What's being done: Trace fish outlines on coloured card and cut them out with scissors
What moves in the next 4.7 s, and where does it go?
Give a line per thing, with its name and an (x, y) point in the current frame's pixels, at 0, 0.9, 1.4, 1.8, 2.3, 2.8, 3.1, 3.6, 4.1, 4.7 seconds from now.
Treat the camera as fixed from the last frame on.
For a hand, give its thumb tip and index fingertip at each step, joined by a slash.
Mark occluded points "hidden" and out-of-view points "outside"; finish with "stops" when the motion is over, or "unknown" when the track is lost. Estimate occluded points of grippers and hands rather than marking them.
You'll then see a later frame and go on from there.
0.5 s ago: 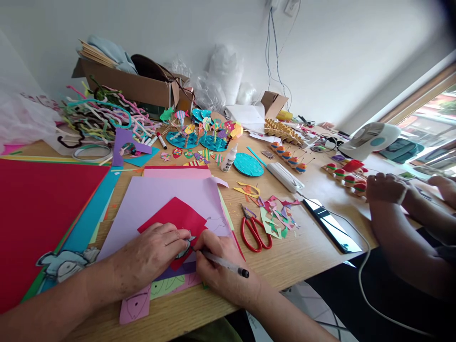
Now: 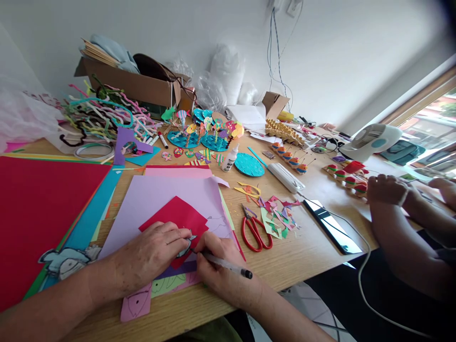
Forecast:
clear pen with black ends: (223, 263) (221, 252) (223, 258) (223, 264) (221, 268) (224, 247) (222, 250) (221, 255) (219, 257) (216, 256)
left hand: (177, 246)/(192, 246) (175, 245)/(193, 244) (175, 245)/(193, 245) (177, 247)/(190, 247) (178, 249)/(191, 250) (180, 248)/(190, 251) (178, 248)/(188, 254) stops

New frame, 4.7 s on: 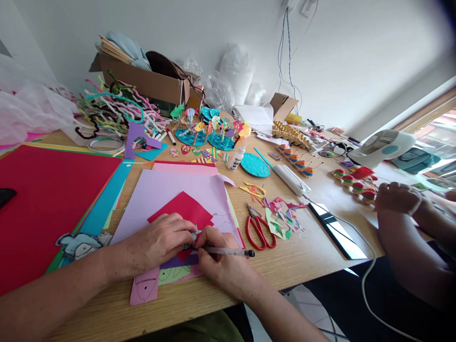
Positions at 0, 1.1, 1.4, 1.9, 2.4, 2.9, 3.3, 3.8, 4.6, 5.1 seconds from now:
clear pen with black ends: (221, 251) (218, 246) (216, 250) (239, 225) (220, 238) (214, 242) (213, 241) (214, 246) (213, 248) (218, 242)
small paper fish template: (190, 239) (189, 241) (190, 240) (190, 239) (183, 244) stops
left hand: (185, 241)/(193, 248) (183, 241)/(191, 249) (184, 241)/(188, 251) (183, 239)/(193, 247) (186, 239)/(188, 250) (187, 241)/(185, 252) stops
right hand: (204, 253)/(200, 253) (202, 253)/(196, 254) (196, 256)/(191, 257) (216, 221)/(215, 221) (203, 249)/(198, 250) (197, 254)/(191, 256) (196, 252)/(192, 254) (194, 253)/(188, 256) (193, 252)/(188, 256) (198, 252)/(195, 255)

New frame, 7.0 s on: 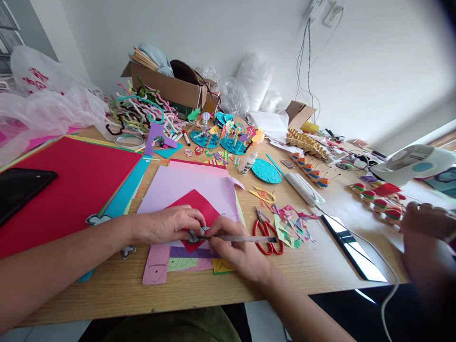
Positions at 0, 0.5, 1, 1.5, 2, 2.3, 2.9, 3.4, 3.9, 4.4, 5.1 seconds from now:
clear pen with black ends: (236, 238) (236, 222) (225, 230) (223, 234) (221, 234) (223, 233) (221, 217) (208, 218) stops
left hand: (191, 234)/(196, 244) (195, 234)/(200, 244) (193, 237)/(198, 246) (180, 229)/(187, 238) (197, 275)/(209, 256) (199, 265)/(202, 244) (194, 264)/(200, 244) stops
right hand: (212, 239)/(209, 242) (217, 213)/(215, 212) (208, 222)/(205, 221) (207, 224)/(203, 224) (205, 225)/(201, 226) (205, 224)/(202, 226) (200, 226)/(198, 227) (198, 234)/(193, 236) (198, 236)/(194, 238) (198, 235)/(193, 238) (200, 233)/(193, 235)

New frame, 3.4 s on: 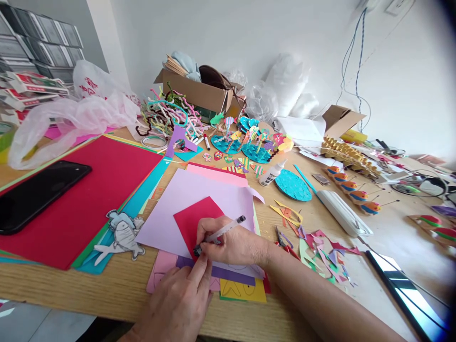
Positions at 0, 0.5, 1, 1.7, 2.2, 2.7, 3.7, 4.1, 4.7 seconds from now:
right hand: (207, 249)/(202, 250) (207, 250)/(203, 253) (207, 250)/(202, 253) (209, 247)/(202, 249) (208, 252)/(200, 254) (210, 247)/(202, 248) (211, 242)/(207, 242) stops

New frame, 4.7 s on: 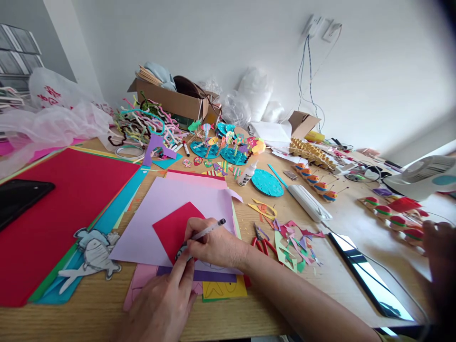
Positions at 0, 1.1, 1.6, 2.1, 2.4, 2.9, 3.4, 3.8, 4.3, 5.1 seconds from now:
clear pen with black ends: (204, 232) (206, 233) (208, 231) (208, 232) (208, 233) (210, 232) (213, 233) (216, 230) (213, 234) (215, 236)
right hand: (193, 246)/(189, 245) (194, 246)/(189, 246) (195, 243)/(191, 242) (194, 243)/(191, 243) (195, 244)/(191, 244) (197, 244)/(194, 243) (200, 244)/(196, 244) (200, 242)/(198, 241) (197, 243)/(193, 244) (200, 245)/(196, 246)

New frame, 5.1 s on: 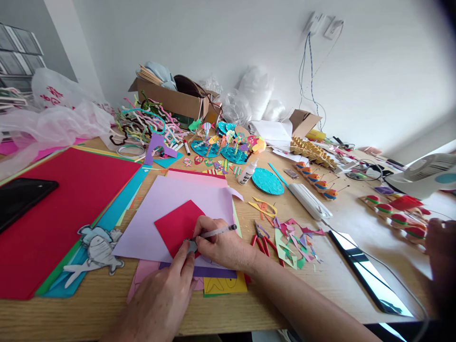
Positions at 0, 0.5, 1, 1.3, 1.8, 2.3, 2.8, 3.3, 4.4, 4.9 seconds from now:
clear pen with black ends: (215, 233) (217, 232) (220, 236) (227, 229) (240, 250) (236, 258) (244, 245) (250, 223) (244, 222) (260, 227)
small paper fish template: (191, 246) (191, 246) (190, 246) (190, 246) (191, 248) (190, 246) (198, 222) (225, 216) (232, 220) (236, 221)
left hand: (181, 274)/(191, 253) (182, 275)/(192, 254) (182, 273)/(190, 254) (183, 273)/(189, 253) (182, 253)/(193, 242) (182, 251)/(189, 248) (192, 225)/(198, 216) (201, 217)/(202, 215) unknown
right hand: (200, 242)/(196, 242) (203, 241)/(199, 242) (206, 244)/(201, 245) (209, 236)/(206, 236) (219, 234)/(211, 235) (223, 235)/(212, 234) (225, 231)/(222, 218) (234, 216)/(232, 205) (244, 217)/(240, 211) (254, 210)/(251, 206)

